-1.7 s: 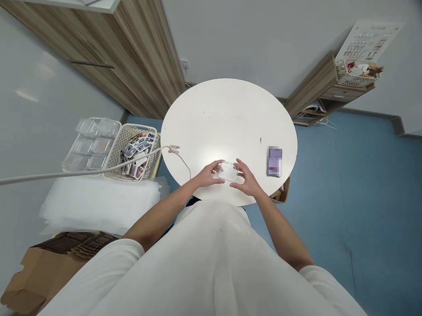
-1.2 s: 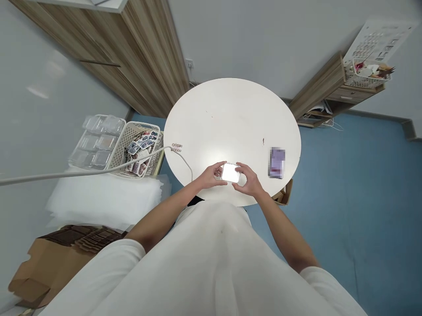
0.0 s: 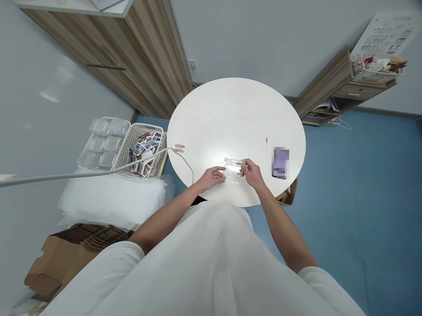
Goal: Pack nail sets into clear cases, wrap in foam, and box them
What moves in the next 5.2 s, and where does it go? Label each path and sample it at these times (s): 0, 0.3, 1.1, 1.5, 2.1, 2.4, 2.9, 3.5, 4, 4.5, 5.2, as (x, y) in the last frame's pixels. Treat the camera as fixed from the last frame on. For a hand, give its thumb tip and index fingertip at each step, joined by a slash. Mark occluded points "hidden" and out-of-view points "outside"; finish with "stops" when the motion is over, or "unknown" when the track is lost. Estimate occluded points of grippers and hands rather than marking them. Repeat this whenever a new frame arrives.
clear hinged plastic case: (233, 172) (233, 169) (233, 173) (233, 171) (235, 167) (237, 163) (237, 162) stops
left hand: (226, 181)/(226, 171) (226, 182)/(226, 173) (226, 182)/(225, 175) (225, 182)/(224, 175) (228, 179)/(228, 171) (230, 175)/(230, 168) (230, 176)/(230, 167) (207, 174)/(209, 167) (178, 158)/(177, 146) (179, 156)/(180, 144) (180, 158)/(181, 145)
right hand: (240, 166)/(238, 165) (244, 159)/(238, 164) (237, 183)/(240, 175) (235, 183)/(240, 175) (238, 180)/(241, 173) (239, 177)/(242, 169) (239, 178)/(243, 168) (234, 177)/(239, 167) (191, 162)/(193, 153) (184, 156)/(189, 146) (186, 159)/(190, 146)

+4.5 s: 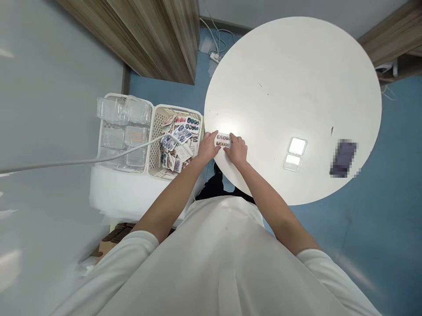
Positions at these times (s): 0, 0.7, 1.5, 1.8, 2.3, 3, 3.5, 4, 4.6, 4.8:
clear hinged plastic case: (295, 155) (295, 155) (295, 155) (295, 155) (292, 155) (293, 154) (293, 156) (298, 169) (288, 178) (285, 182)
card of pink press-on nails: (223, 140) (226, 144) (290, 167) (292, 164) (289, 163) (290, 161) (291, 162) (295, 175) (284, 186) (281, 188)
left hand: (219, 148)/(218, 132) (222, 151)/(222, 134) (282, 174)/(283, 157) (284, 171)/(285, 156) (281, 169)/(284, 154) (285, 165)/(277, 158) (285, 164)/(280, 159) (289, 172)/(283, 169) (278, 183)/(271, 177) (274, 184)/(267, 179)
right hand: (225, 147)/(229, 134) (229, 151)/(232, 135) (290, 175)/(295, 161) (292, 172)/(296, 158) (290, 170)/(292, 157) (294, 168)/(297, 155) (294, 169)/(295, 157) (303, 178)/(300, 167) (302, 178)/(296, 166) (299, 181)/(293, 170)

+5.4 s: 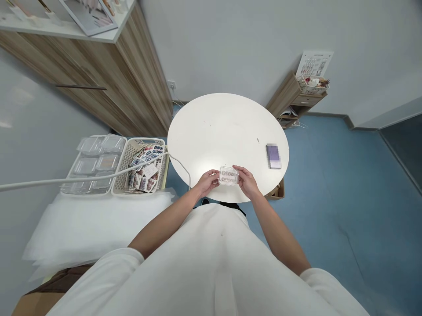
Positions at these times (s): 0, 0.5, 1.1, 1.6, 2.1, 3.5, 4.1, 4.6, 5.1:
clear hinged plastic case: (229, 176) (238, 172) (250, 167) (249, 165) (239, 167) (184, 166) (181, 157) stops
card of pink press-on nails: (229, 176) (238, 172) (250, 167) (249, 165) (239, 167) (184, 166) (181, 158) stops
left hand: (221, 174)/(218, 174) (231, 171)/(228, 171) (249, 171)/(245, 171) (248, 170)/(244, 168) (239, 177)/(231, 160) (183, 173)/(178, 166) (178, 166)/(176, 159) (180, 167)/(176, 158) (177, 176)/(172, 170)
right hand: (238, 170)/(235, 168) (250, 173)/(245, 169) (256, 171)/(254, 166) (254, 169)/(252, 165) (244, 170)/(243, 161) (187, 173)/(188, 165) (186, 164)/(186, 159) (184, 165)/(185, 158) (191, 169)/(191, 160)

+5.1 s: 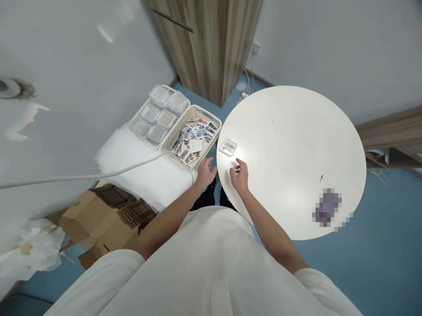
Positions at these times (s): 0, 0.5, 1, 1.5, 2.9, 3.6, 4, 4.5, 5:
white foam sheet: (144, 169) (144, 169) (144, 169) (144, 169) (144, 169) (157, 177) (197, 171) (254, 182) (272, 186)
left hand: (216, 167)/(214, 158) (182, 193)/(177, 185) (164, 202)/(160, 195) (160, 177)/(161, 171) (154, 175)/(158, 174) (157, 182)/(149, 179) (188, 182)/(181, 171) (236, 181)/(232, 168) (253, 184)/(252, 173)
right hand: (232, 169)/(236, 159) (203, 190)/(199, 187) (177, 196)/(173, 186) (168, 178)/(167, 166) (162, 174)/(158, 168) (165, 178)/(156, 173) (213, 182)/(211, 169) (270, 195)/(277, 183) (282, 201)/(287, 190)

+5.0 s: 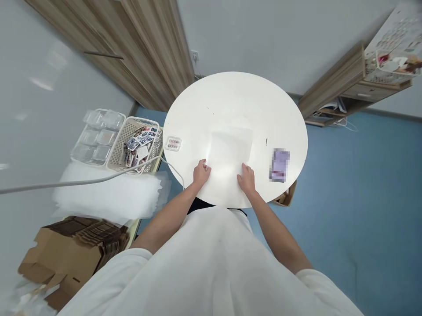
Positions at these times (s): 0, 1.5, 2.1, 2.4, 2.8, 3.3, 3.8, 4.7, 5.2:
clear hinged plastic case: (173, 144) (173, 144) (173, 144) (173, 145) (174, 145) (207, 158) (226, 178) (225, 183) (225, 181)
card of pink press-on nails: (173, 144) (173, 144) (173, 144) (173, 145) (174, 145) (207, 158) (226, 178) hidden hidden
left hand: (209, 169)/(206, 160) (217, 180)/(219, 169) (181, 164)/(173, 152) (169, 148)/(166, 142) (171, 150)/(172, 145) (200, 161)/(202, 155) (218, 181)/(221, 177) (218, 195)/(225, 184) (218, 192)/(225, 183)
right hand: (239, 175)/(242, 164) (239, 183)/(236, 178) (210, 169)/(208, 163) (184, 158)/(186, 148) (178, 158)/(181, 145) (212, 173)/(214, 158) (235, 190)/(231, 178) (228, 197)/(226, 182) (229, 191)/(228, 184)

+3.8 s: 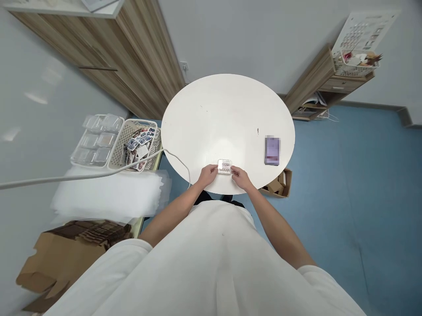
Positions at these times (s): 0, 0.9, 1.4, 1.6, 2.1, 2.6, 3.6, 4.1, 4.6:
white foam sheet: (224, 162) (225, 161) (225, 159) (225, 158) (226, 158) (227, 153) (228, 155) (224, 162) (224, 158)
left hand: (217, 170)/(220, 167) (218, 184)/(224, 173) (218, 181)/(224, 172) (217, 175)/(224, 170) (217, 173)/(222, 167) (221, 159)/(222, 161) (222, 170)/(227, 159) (221, 181)/(223, 171) (223, 175)/(224, 170)
right hand: (234, 177)/(229, 167) (228, 185)/(225, 172) (228, 180)/(227, 173) (226, 179)/(226, 172) (234, 176)/(229, 170) (235, 161)/(232, 161) (243, 165)/(243, 161) (228, 181)/(225, 172) (228, 175)/(226, 170)

